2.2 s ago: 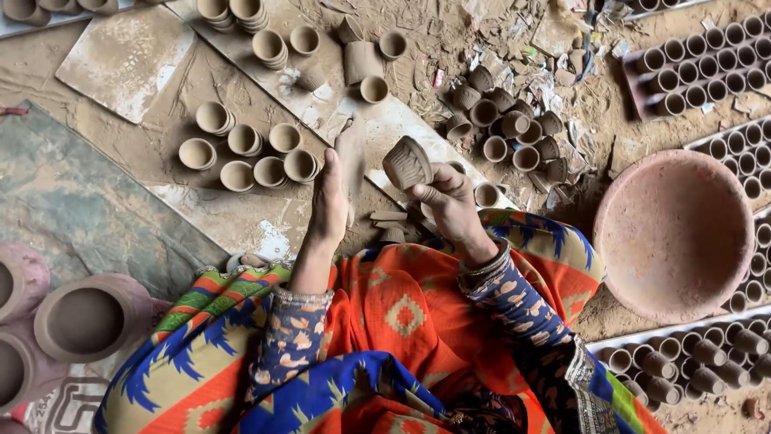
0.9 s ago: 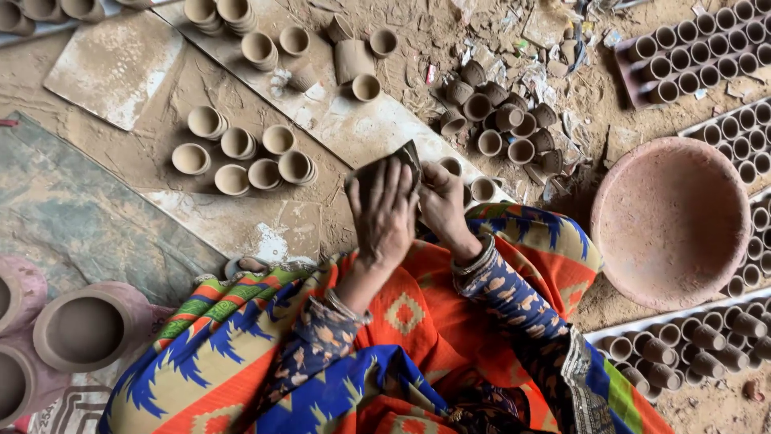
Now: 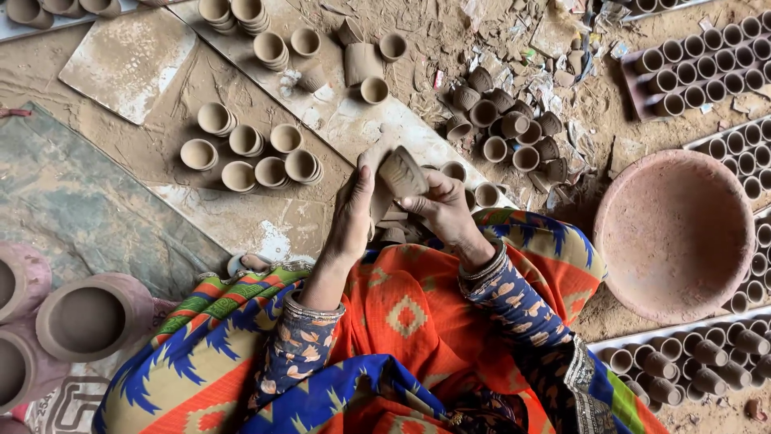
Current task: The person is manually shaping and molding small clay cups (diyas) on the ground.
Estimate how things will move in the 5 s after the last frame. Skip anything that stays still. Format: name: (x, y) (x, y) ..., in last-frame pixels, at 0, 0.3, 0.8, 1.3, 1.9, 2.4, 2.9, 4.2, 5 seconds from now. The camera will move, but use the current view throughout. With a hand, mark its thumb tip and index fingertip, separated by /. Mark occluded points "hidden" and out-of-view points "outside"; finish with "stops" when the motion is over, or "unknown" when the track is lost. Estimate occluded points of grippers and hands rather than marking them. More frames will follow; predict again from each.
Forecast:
small ribbed clay cup: (402, 174) (399, 180) (393, 192) (387, 204) (391, 200) (393, 197) hidden (383, 202) (371, 194)
dusty piece of sandpaper: (375, 178) (373, 170) (389, 172) (375, 203) (390, 174) (380, 191) (366, 192) (383, 189) (367, 221)
left hand: (361, 165)/(384, 137) (422, 199)/(407, 155) (415, 210)/(405, 167) (356, 172)/(371, 144) (423, 211)/(406, 167) (370, 169)/(376, 144) (401, 206)/(390, 165) (366, 169)/(382, 162) (342, 175)/(375, 167)
right hand: (404, 202)/(401, 182) (406, 200)/(402, 193) (391, 208)/(393, 197) (382, 225)/(378, 216) (395, 199)/(398, 169) (390, 217)/(386, 217) (386, 214)/(384, 193) (381, 228)/(380, 205) (393, 232)/(376, 218)

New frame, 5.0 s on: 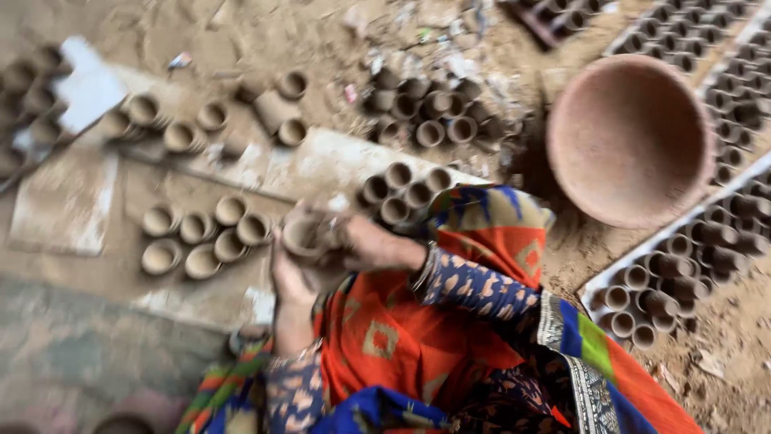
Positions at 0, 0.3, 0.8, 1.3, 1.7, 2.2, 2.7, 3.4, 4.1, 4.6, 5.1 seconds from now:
small ribbed clay cup: (305, 233) (290, 226) (280, 217) (277, 222) (284, 218) (291, 216) (292, 213) (300, 206) (306, 204) (303, 211) (310, 206)
dusty piece of sandpaper: (316, 257) (310, 259) (303, 241) (302, 244) (309, 241) (315, 239) (314, 236) (319, 237) (305, 235) (290, 226) (299, 231)
left hand: (271, 227)/(303, 204) (271, 225)/(287, 207) (255, 218)/(277, 201) (254, 223)/(271, 206) (262, 218)/(283, 208) (270, 216)/(288, 201) (270, 214)/(281, 198) (277, 208)/(293, 190) (285, 219)/(276, 192) (275, 228)/(274, 198) (291, 236)/(275, 210)
right hand: (339, 258)/(313, 254) (321, 253)/(297, 236) (380, 262)/(366, 228) (357, 400)/(337, 380) (370, 415)/(355, 399) (338, 387)/(302, 362) (317, 203)/(306, 175) (314, 232)/(312, 206) (312, 225)/(307, 210) (312, 238)/(306, 230) (314, 228)/(309, 221)

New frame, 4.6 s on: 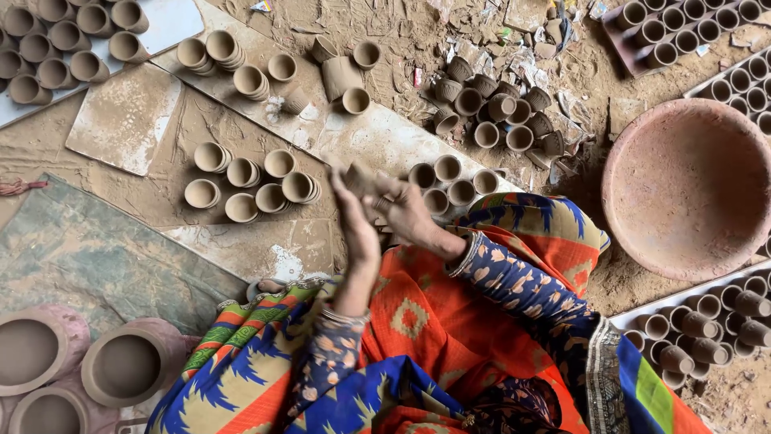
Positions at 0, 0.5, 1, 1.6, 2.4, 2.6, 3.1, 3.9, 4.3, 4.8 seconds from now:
small ribbed clay cup: (360, 182) (367, 180) (356, 202) (369, 176) (374, 190) (385, 188) (349, 208) (367, 181) (375, 182) (383, 183)
dusty piece of sandpaper: (349, 193) (356, 200) (337, 191) (345, 189) (337, 199) (348, 202) (344, 186) (335, 196) (329, 202) (338, 197)
left hand: (340, 190)/(337, 162) (352, 202)/(336, 175) (321, 185)/(323, 160) (320, 177)/(348, 148) (358, 187)/(341, 150) (369, 183)/(346, 149) (316, 177)/(340, 156) (320, 191)/(321, 146) (368, 186)/(347, 151) (362, 179)/(343, 148)
right hand: (363, 210)/(358, 202) (366, 201)/(363, 193) (362, 213)/(356, 209) (382, 196)/(373, 183) (375, 215)/(367, 206) (384, 211)/(386, 207) (367, 224)/(354, 214) (378, 200)/(368, 189) (377, 205)/(371, 201) (384, 197)/(374, 189)

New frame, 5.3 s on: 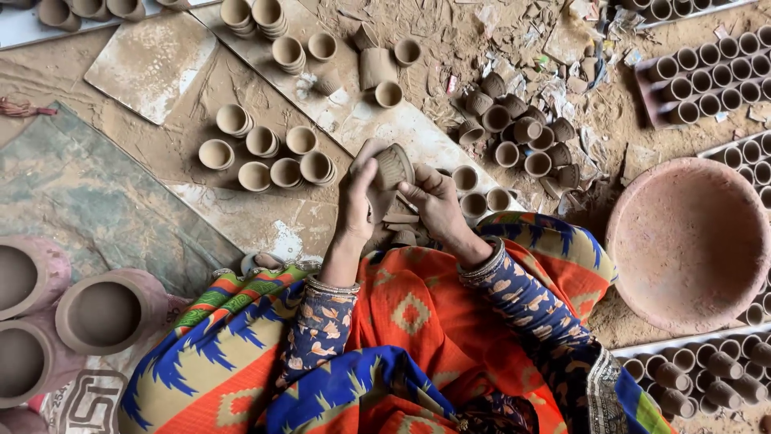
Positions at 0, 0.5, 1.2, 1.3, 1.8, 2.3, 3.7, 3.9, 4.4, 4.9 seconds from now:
small ribbed clay cup: (392, 168) (408, 157) (404, 166) (409, 163) (419, 164) (404, 166) (417, 156) (419, 161) stops
dusty piece of sandpaper: (375, 178) (371, 158) (376, 156) (378, 160) (388, 169) (377, 161) (380, 162) (381, 158) (381, 162) (383, 150)
left hand: (365, 157)/(383, 143) (406, 179)/(394, 145) (398, 174)/(390, 144) (404, 177)/(396, 149) (411, 182)/(404, 155) (379, 158)/(379, 138) (414, 188)/(407, 154) (416, 185)/(411, 154) (419, 184)/(413, 156) (412, 177)/(406, 147)
right hand: (401, 184)/(394, 175) (408, 172)/(405, 171) (407, 177)/(401, 170) (410, 172)/(403, 166) (419, 170)/(412, 165) (416, 177)/(407, 169) (434, 159)/(420, 148) (429, 159)/(416, 148) (435, 158)/(421, 147) (429, 160)/(415, 148)

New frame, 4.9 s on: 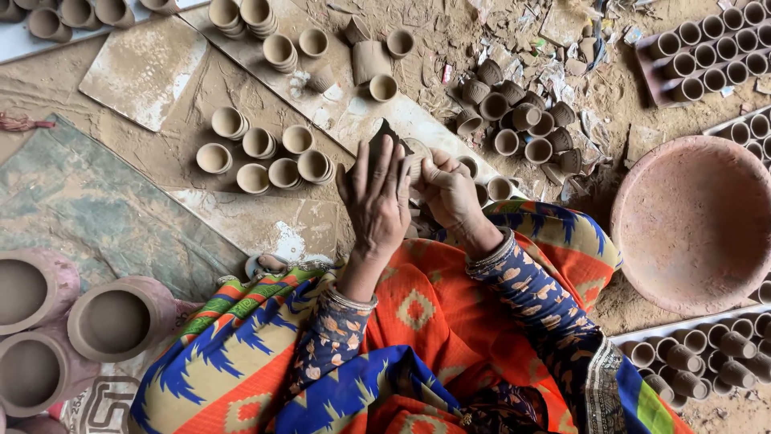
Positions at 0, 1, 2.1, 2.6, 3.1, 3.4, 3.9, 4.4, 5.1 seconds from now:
small ribbed clay cup: (413, 160) (383, 171) (460, 175) hidden hidden hidden hidden hidden hidden
dusty piece of sandpaper: (379, 149) (365, 177) (447, 150) (488, 161) (462, 156) hidden hidden hidden hidden
left hand: (410, 175)/(403, 145) (340, 163)/(372, 149) (447, 194)/(460, 154) (493, 213)/(520, 181) (489, 216)/(515, 150) (485, 239)/(490, 217) (448, 166)/(423, 124) (472, 200)/(465, 155) (478, 234)/(496, 207)
right hand: (427, 156)/(412, 144) (391, 202)/(384, 189) (479, 138)/(434, 130) (489, 144)/(458, 129) (500, 208)/(486, 194) (513, 196)/(509, 181) (514, 197)/(525, 184) (461, 222)/(431, 204) (428, 198)/(423, 189)

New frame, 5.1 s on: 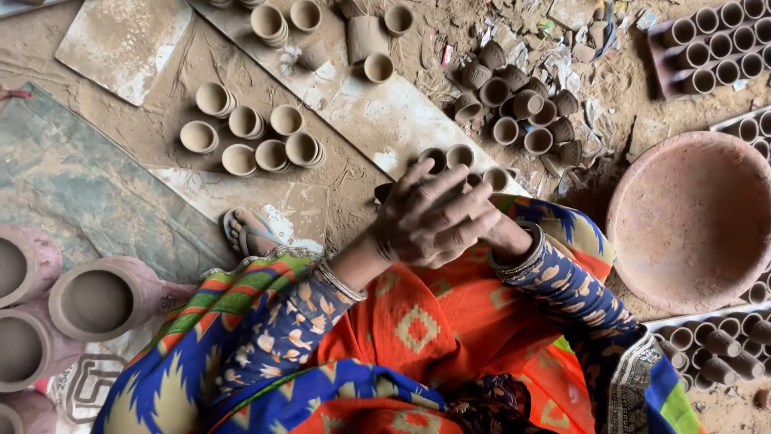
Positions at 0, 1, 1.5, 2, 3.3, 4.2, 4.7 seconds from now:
dusty piece of sandpaper: hidden (407, 193) (420, 196) (433, 198) (432, 226) hidden hidden
left hand: (479, 245)/(498, 219) (425, 149)/(418, 116) (471, 258)/(489, 217) (413, 155)/(427, 125) (426, 183)/(432, 151) (446, 213)/(450, 170) (455, 203)/(441, 149)
right hand: (427, 201)/(422, 190) (415, 197)/(409, 189) (409, 204)/(403, 180) (428, 183)/(416, 170) (429, 180)/(429, 175) (432, 187)/(428, 165) (423, 199)/(412, 181)

